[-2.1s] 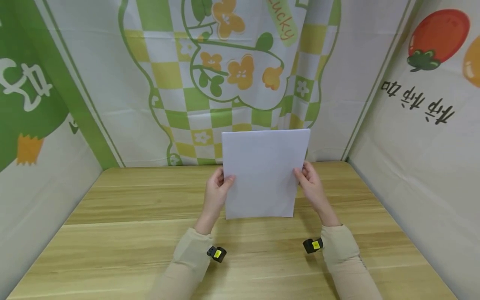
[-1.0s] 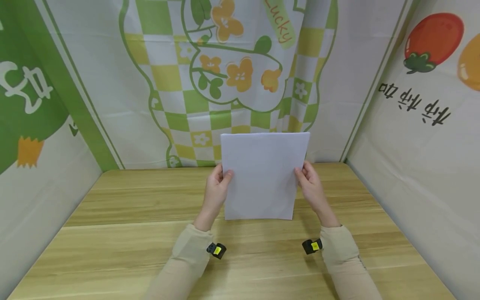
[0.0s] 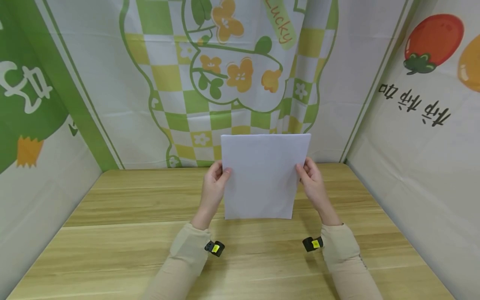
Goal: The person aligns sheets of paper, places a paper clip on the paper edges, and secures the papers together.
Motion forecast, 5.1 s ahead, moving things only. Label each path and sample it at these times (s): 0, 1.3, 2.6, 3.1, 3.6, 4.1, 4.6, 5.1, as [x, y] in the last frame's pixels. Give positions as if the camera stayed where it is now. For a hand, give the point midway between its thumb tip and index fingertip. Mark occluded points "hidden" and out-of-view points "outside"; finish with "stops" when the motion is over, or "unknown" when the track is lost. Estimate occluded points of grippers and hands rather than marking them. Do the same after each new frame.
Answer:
left hand: [225, 165] [226, 163] [225, 159] [226, 158] [226, 156] [226, 154] stops
right hand: [289, 160] [289, 157] [291, 154] [292, 153] [292, 151] [293, 149] [293, 148] [293, 145]

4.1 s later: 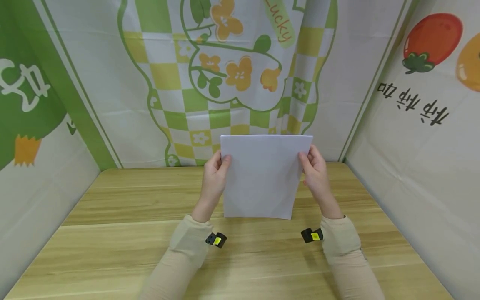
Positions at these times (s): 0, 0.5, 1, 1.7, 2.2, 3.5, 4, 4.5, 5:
left hand: [225, 153] [226, 153] [226, 150] [224, 144] [224, 139] stops
right hand: [292, 148] [292, 147] [292, 144] [291, 142] [291, 141] [290, 137] stops

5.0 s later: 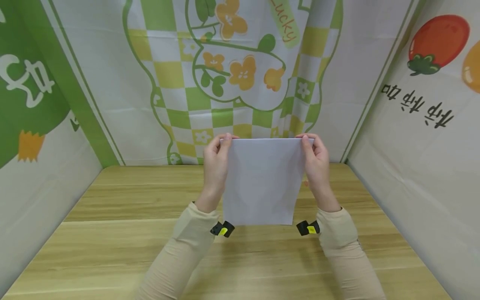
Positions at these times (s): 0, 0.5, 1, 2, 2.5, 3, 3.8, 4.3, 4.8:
left hand: [227, 138] [229, 138] [230, 138] [229, 138] [230, 138] [231, 138] [224, 143] [223, 149] [223, 150]

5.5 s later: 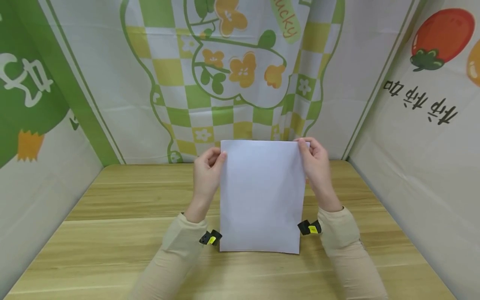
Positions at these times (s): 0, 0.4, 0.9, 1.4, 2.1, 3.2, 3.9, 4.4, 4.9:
stack of white paper sheets: [263, 196] [259, 199] [257, 201] stops
right hand: [289, 141] [286, 145] [285, 146] [292, 149] [299, 158] [302, 168] [304, 173] [306, 176] [303, 179]

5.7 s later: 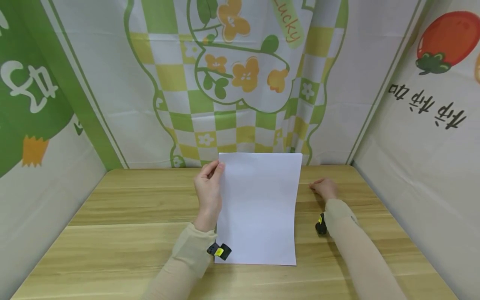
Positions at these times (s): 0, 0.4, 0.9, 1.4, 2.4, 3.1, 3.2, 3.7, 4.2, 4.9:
right hand: [303, 185] [303, 185] [303, 186] [303, 186] [305, 190] [305, 188] [305, 188] [306, 183] [305, 180] [303, 172]

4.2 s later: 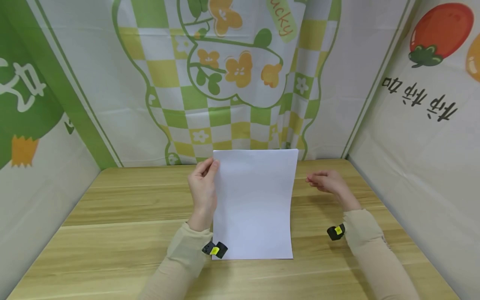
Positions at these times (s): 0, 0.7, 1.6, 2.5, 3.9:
small paper clip: [307, 180] [304, 174] [303, 172] stops

